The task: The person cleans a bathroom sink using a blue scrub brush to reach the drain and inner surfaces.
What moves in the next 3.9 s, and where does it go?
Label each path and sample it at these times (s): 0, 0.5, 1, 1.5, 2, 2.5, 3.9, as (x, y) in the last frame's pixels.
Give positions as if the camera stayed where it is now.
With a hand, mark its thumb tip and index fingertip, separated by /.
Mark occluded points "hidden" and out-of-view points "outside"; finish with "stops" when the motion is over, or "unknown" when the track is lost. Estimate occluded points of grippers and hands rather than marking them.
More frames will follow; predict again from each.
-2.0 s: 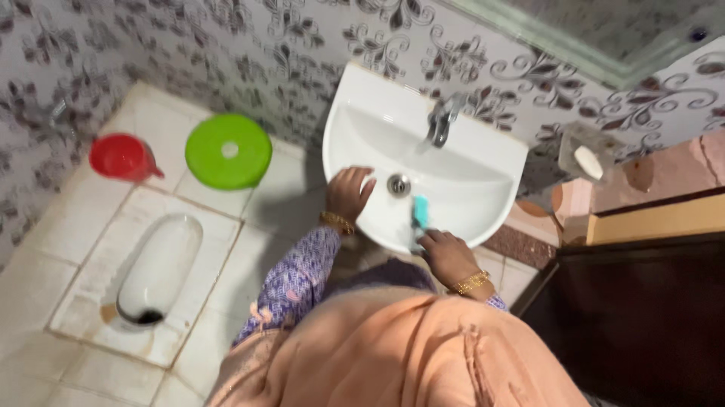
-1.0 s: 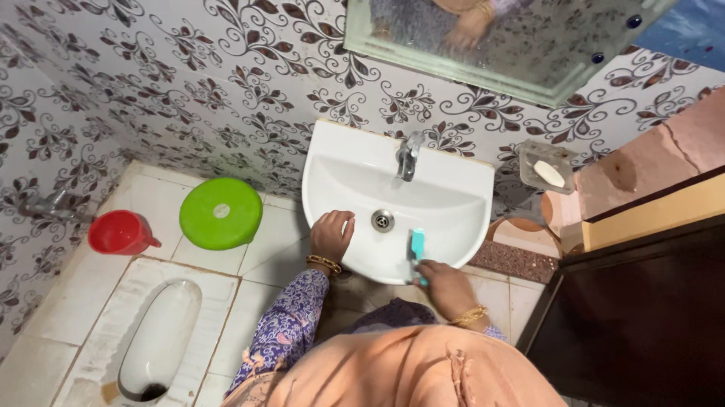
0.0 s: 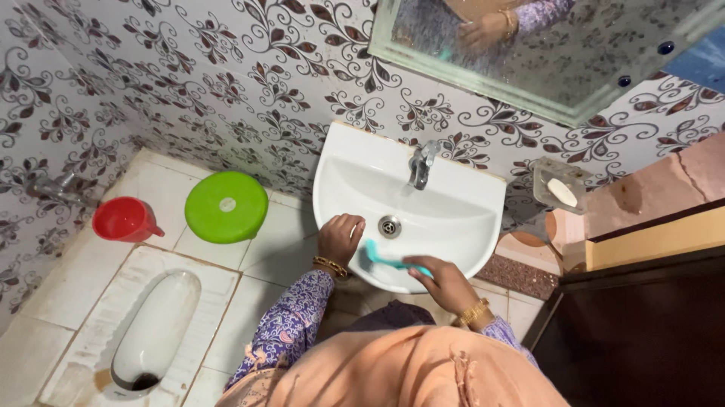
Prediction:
turquoise scrub brush: (395, 263) (457, 260) (436, 264) (477, 204) (480, 200) (489, 203) (456, 208)
right hand: (409, 275)/(405, 262) (463, 278)/(465, 266) (447, 275)/(446, 263) (473, 235)/(473, 223) (479, 234)/(480, 224) (487, 238)/(490, 223) (460, 252)/(461, 240)

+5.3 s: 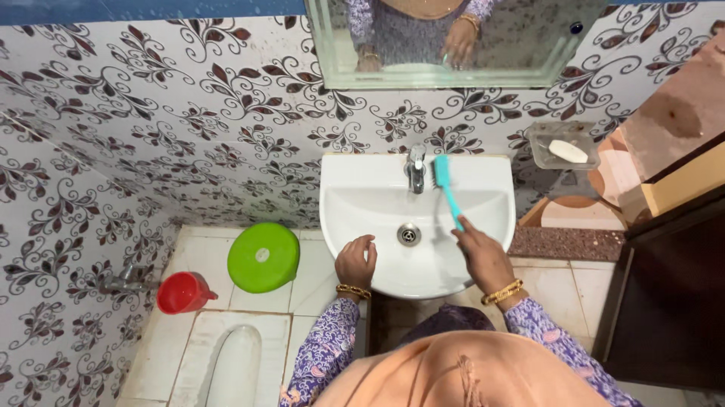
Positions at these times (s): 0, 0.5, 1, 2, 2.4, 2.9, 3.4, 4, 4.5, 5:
turquoise scrub brush: (450, 199) (409, 207) (391, 214) (386, 223) (376, 211) (377, 209) (487, 200) (478, 199) (480, 193) (473, 188)
left hand: (371, 244)/(371, 239) (370, 248)/(370, 244) (370, 253)/(371, 248) (373, 257)/(373, 252) (374, 257)/(374, 253) (372, 253)/(372, 248) (374, 250)/(374, 248) (375, 257)/(376, 256) (374, 253)/(374, 251) (372, 248)/(372, 247)
right hand: (461, 246)/(455, 232) (429, 248)/(424, 235) (415, 253)/(403, 241) (408, 263)/(398, 250) (400, 254)/(387, 240) (402, 248)/(390, 235) (500, 237)/(496, 223) (487, 232)/(482, 222) (484, 231)/(479, 219) (484, 225)/(479, 215)

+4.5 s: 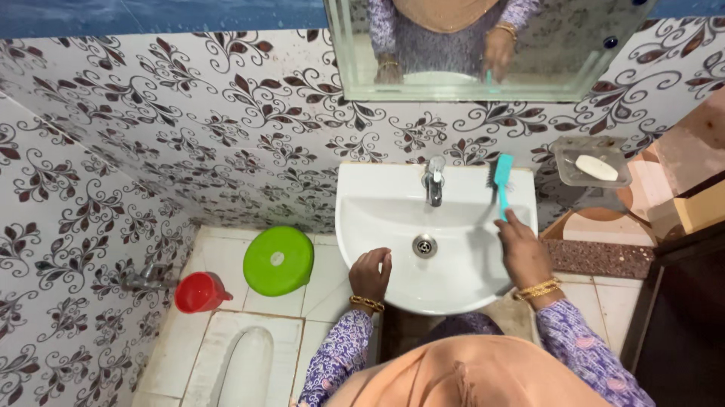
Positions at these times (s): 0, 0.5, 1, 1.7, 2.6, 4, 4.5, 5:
turquoise scrub brush: (502, 196) (495, 190) (496, 189) (475, 211) (462, 287) (411, 287) (454, 305) (470, 282)
left hand: (388, 254)/(388, 252) (386, 249)/(386, 247) (385, 247)/(385, 245) (388, 251)/(388, 249) (388, 252)/(388, 247) (385, 244)/(384, 242) (381, 272)/(381, 273) (388, 252)/(388, 249)
right hand: (505, 235)/(500, 223) (505, 230)/(500, 218) (506, 231)/(501, 218) (492, 249)/(487, 234) (481, 308)/(468, 297) (446, 319)/(432, 307) (483, 332)/(470, 322) (503, 311)/(483, 298)

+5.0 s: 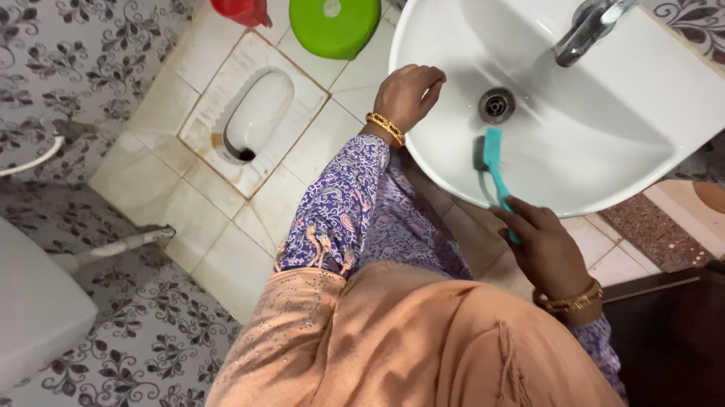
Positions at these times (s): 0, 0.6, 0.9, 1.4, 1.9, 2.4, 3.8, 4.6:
turquoise scrub brush: (498, 184) (458, 150) (495, 175) (458, 153) (444, 134) (440, 121) (485, 177) (536, 178)
left hand: (438, 84)/(441, 81) (447, 83)/(449, 73) (446, 87)/(446, 69) (438, 66)/(435, 47) (433, 59)/(432, 51) (436, 62)/(433, 48) (430, 50)/(426, 32) (427, 60)/(425, 50)
right hand: (504, 235)/(497, 209) (469, 198)/(466, 176) (499, 218)/(497, 201) (456, 193)/(454, 178) (437, 172)/(439, 156) (448, 167)/(445, 140) (479, 210)/(478, 181) (499, 220)/(497, 192)

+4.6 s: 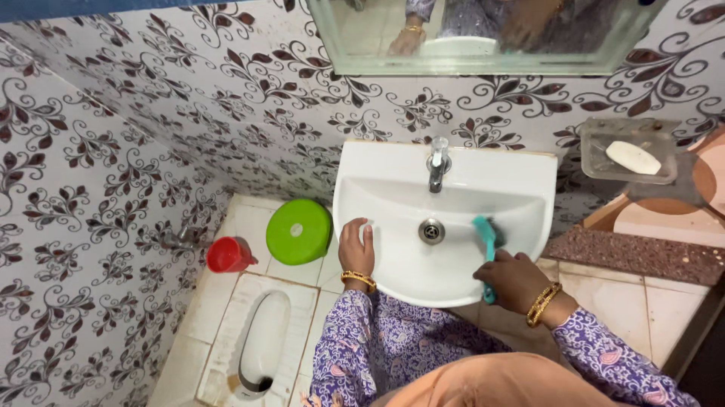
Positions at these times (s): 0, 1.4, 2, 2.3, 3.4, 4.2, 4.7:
turquoise scrub brush: (489, 257) (482, 280) (488, 263) (452, 267) (435, 260) (419, 252) (395, 209)
left hand: (368, 228)/(365, 223) (422, 364)/(414, 370) outside (439, 393)/(436, 386) (345, 211)/(346, 196) (379, 188)/(378, 178) (339, 200)/(347, 191)
right hand: (489, 302)/(473, 283) (490, 323)/(465, 294) (497, 305)/(475, 289) (471, 298)/(455, 283) (457, 275)/(450, 263) (439, 277)/(433, 272) (421, 241)/(411, 232)

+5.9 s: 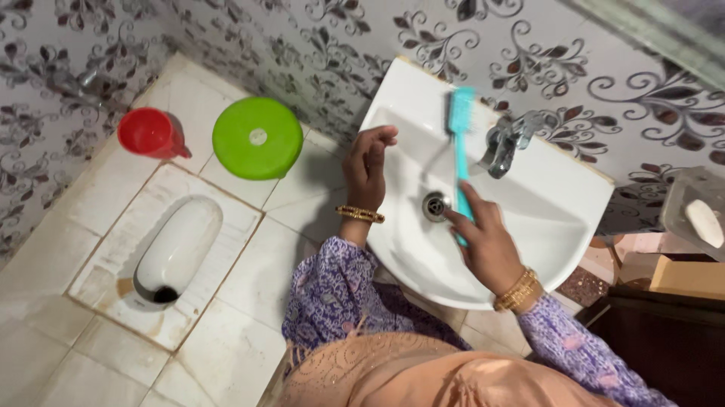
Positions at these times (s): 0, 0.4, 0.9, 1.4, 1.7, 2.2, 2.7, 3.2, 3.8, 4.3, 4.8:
turquoise scrub brush: (461, 164) (482, 243) (538, 209) (557, 209) (588, 269) (509, 296) (448, 247) (482, 198) (544, 209) (424, 228) (453, 251)
left hand: (381, 137)/(394, 129) (383, 146)/(395, 136) (395, 149)/(407, 139) (381, 149)/(392, 138) (386, 147)/(398, 138) (348, 150)/(364, 138) (345, 143)/(364, 126) (355, 139)/(375, 124) (373, 139)/(389, 125) (363, 138)/(383, 124) (340, 135)/(359, 117)
right hand: (452, 232)/(446, 213) (503, 305)/(487, 276) (524, 263)/(527, 244) (537, 259)/(541, 243) (569, 318)/(570, 296) (553, 377)/(527, 347) (458, 268)/(453, 247) (525, 245)/(497, 235) (600, 267)/(570, 250) (442, 253)/(438, 240) (483, 277)/(475, 273)

